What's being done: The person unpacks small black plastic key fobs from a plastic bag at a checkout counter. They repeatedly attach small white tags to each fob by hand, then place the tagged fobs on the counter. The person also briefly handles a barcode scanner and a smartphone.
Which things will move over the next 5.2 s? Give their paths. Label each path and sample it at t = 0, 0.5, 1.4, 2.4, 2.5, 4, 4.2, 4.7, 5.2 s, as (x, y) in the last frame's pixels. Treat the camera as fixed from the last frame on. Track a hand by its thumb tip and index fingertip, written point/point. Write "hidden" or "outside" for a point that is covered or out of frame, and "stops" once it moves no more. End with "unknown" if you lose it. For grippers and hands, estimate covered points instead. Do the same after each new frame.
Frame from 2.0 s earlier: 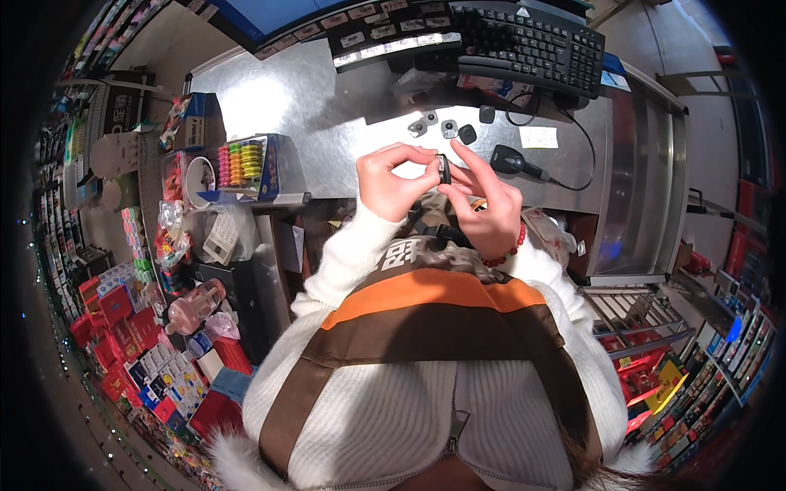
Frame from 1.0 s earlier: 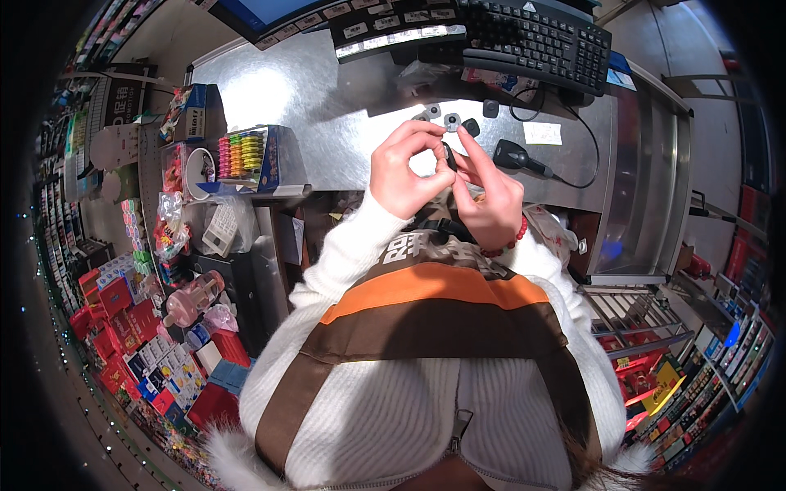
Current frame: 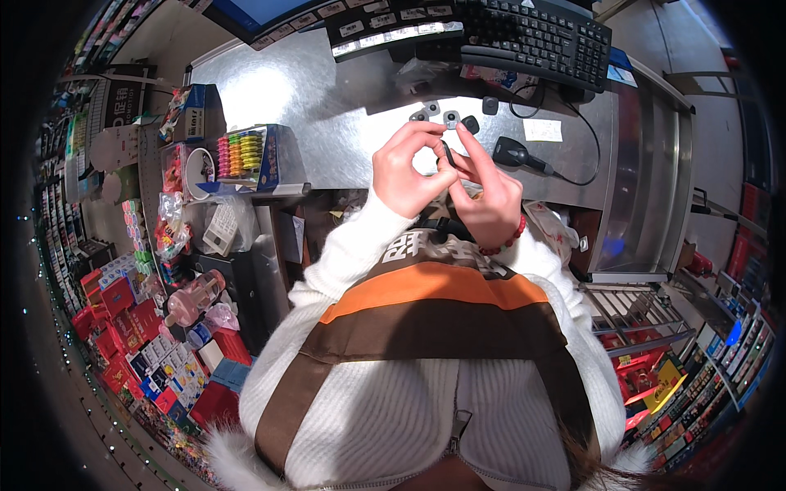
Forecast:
black plastic fob: (448, 155) (456, 149) (449, 150) (453, 151) (453, 152) (455, 157) (449, 159) (430, 150) (442, 140)
left hand: (444, 161)/(439, 153) (448, 158)/(445, 147) (445, 158)/(443, 150) (449, 157)/(442, 150) (449, 156)/(442, 150) (446, 160)/(436, 156) (434, 161)/(426, 159) (406, 154)/(399, 157) (341, 170)/(337, 176)
right hand: (456, 168)/(460, 126) (461, 164)/(478, 119) (458, 168)/(463, 123) (456, 166)/(475, 117) (456, 166)/(477, 116) (467, 169)/(483, 124) (463, 170)/(474, 134) (443, 156)/(447, 129) (453, 144)/(452, 128)

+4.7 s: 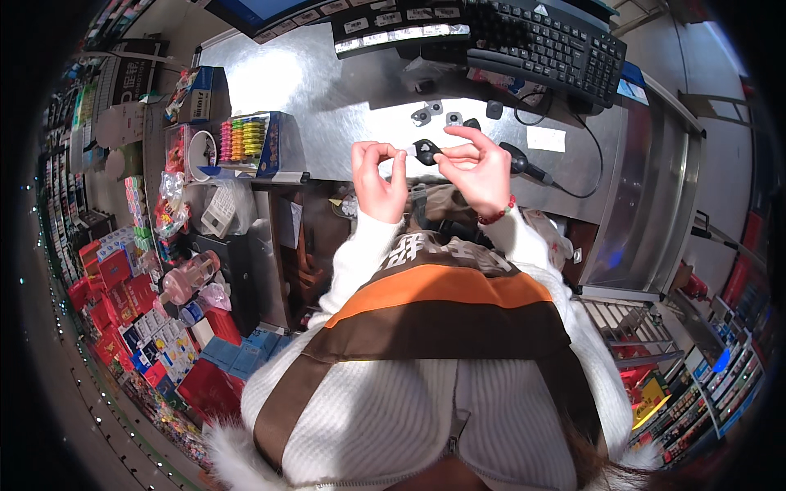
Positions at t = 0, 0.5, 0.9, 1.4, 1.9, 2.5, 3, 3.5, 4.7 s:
black plastic fob: (426, 152) (441, 141) (437, 90) stops
black plastic fob: (472, 125) (472, 125) (472, 125) (472, 125) (472, 125) (472, 125) (493, 133) (496, 143) (502, 154)
left hand: (402, 154)/(394, 157) (339, 164)/(335, 169) (403, 137)/(401, 134) (510, 172)/(514, 161) (502, 171)/(503, 159) (456, 141)/(445, 127) (478, 146)/(485, 141) (488, 147)/(484, 132) (499, 162)/(497, 138)
right hand: (438, 159)/(445, 132) (452, 146)/(453, 130) (449, 109)/(451, 98) (514, 152)/(509, 152) (513, 159)/(507, 160) (540, 139)/(558, 141) (515, 141)/(501, 142) (498, 160)/(500, 151) (503, 165)/(500, 149)

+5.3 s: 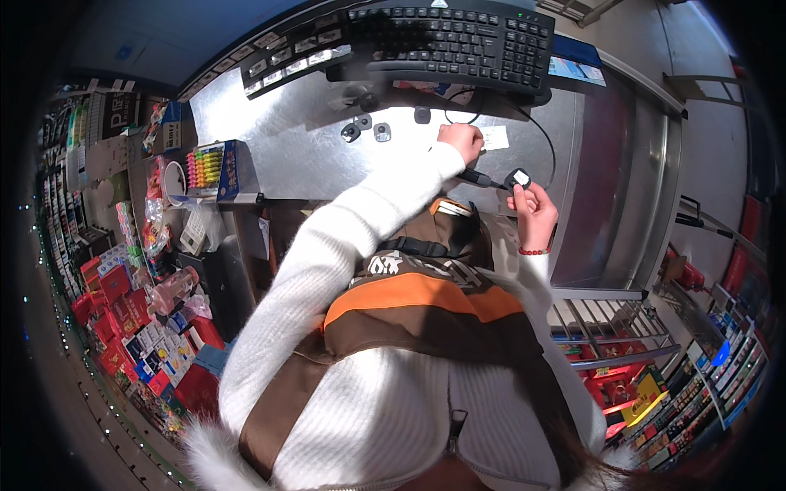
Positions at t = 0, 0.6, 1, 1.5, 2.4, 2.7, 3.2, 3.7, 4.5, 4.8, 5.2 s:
black plastic fob: (518, 180) (516, 166) (491, 180) (486, 196) (477, 200) (477, 197) (475, 196) (475, 194) (474, 190) stops
left hand: (480, 144)/(478, 140) (482, 150)/(477, 142) (484, 187)/(484, 173) (477, 197)/(473, 189) (466, 201)/(464, 196) (470, 198)/(468, 191) (467, 198)/(465, 193) (469, 196)/(463, 194) (468, 193)/(464, 186) (462, 190)/(457, 187) (457, 183)/(450, 180)
right hand: (517, 186)/(518, 182) (518, 172)/(514, 164) (492, 193)/(490, 179) (486, 210)/(484, 191) (476, 214)/(474, 196) (475, 210)/(477, 194) (474, 207)/(473, 193) (475, 206)/(475, 191) (475, 205)/(475, 185) (470, 206)/(470, 185) (477, 198)/(478, 185)

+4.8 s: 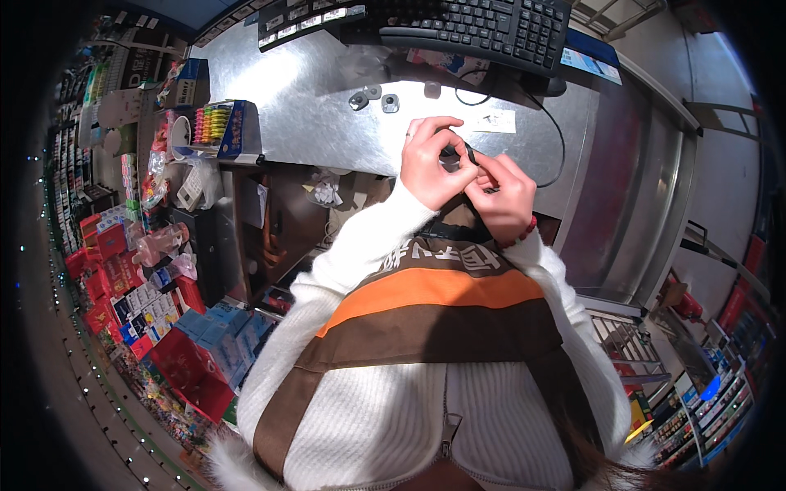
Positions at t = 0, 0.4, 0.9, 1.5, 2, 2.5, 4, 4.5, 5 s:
black plastic fob: (470, 155) (470, 154) (501, 148) (532, 156) (506, 147) (404, 130) (420, 122) stops
black plastic fob: (432, 90) (432, 90) (432, 90) (432, 90) (432, 90) (432, 91) (432, 138) stops
left hand: (462, 157)/(457, 151) (458, 151)/(451, 146) (451, 133)/(444, 131) (488, 129)/(486, 123) (482, 131)/(483, 130) (397, 128)/(401, 129) (432, 153)/(429, 139) stops
right hand: (469, 174)/(471, 151) (477, 168)/(480, 155) (507, 161)/(511, 153) (534, 163)/(537, 160) (516, 152)/(514, 147) (438, 111)/(438, 95) (445, 145)/(443, 123) (453, 146)/(448, 131) (453, 143)/(450, 122)

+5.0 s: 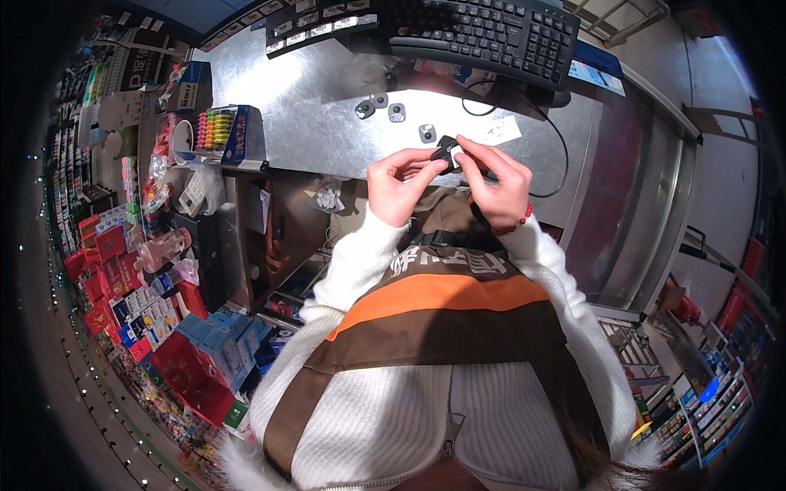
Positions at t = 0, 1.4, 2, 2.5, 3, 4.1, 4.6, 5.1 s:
black plastic fob: (447, 157) (456, 161) (455, 156) (458, 159) (459, 155) (440, 147) (409, 143) (386, 137)
left hand: (439, 166)/(438, 152) (445, 172)/(443, 155) (447, 170)/(442, 154) (450, 174)/(447, 159) (451, 172)/(449, 159) (432, 155)/(429, 149) (398, 138)/(403, 136) (394, 129)/(391, 126)
right hand: (464, 158)/(462, 137) (461, 159)/(459, 141) (464, 158)/(468, 140) (461, 162)/(465, 159) (460, 161)/(464, 154) (462, 152)/(467, 152) (505, 124)/(511, 125) (498, 145)/(499, 136)

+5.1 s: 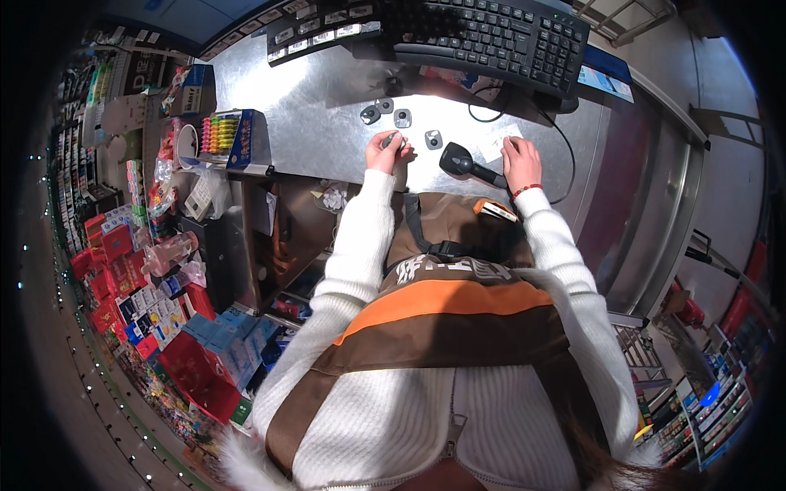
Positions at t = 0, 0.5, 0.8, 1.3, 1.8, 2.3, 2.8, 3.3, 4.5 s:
black plastic fob: (434, 139) (434, 139) (434, 139) (434, 139) (434, 139) (434, 139) (434, 139) (434, 139) (419, 122)
black plastic fob: hidden hidden (433, 105) (422, 158) (419, 186) (434, 190) (404, 160) (406, 156) (409, 142)
left hand: (400, 135)/(396, 131) (407, 134)/(400, 125) (392, 144)/(388, 136) (411, 159)/(409, 154) (416, 180)/(415, 175) (429, 183)/(428, 177) (392, 155)/(394, 154) (400, 151)/(398, 144) (391, 131)/(377, 106)
right hand: (504, 151)/(506, 142) (441, 105)/(434, 87) (427, 111)/(430, 100) (440, 163)/(440, 146) (435, 195)/(439, 182) (452, 190)/(455, 183) (473, 189)/(478, 183) (508, 139)/(518, 141) (421, 137)/(432, 113)

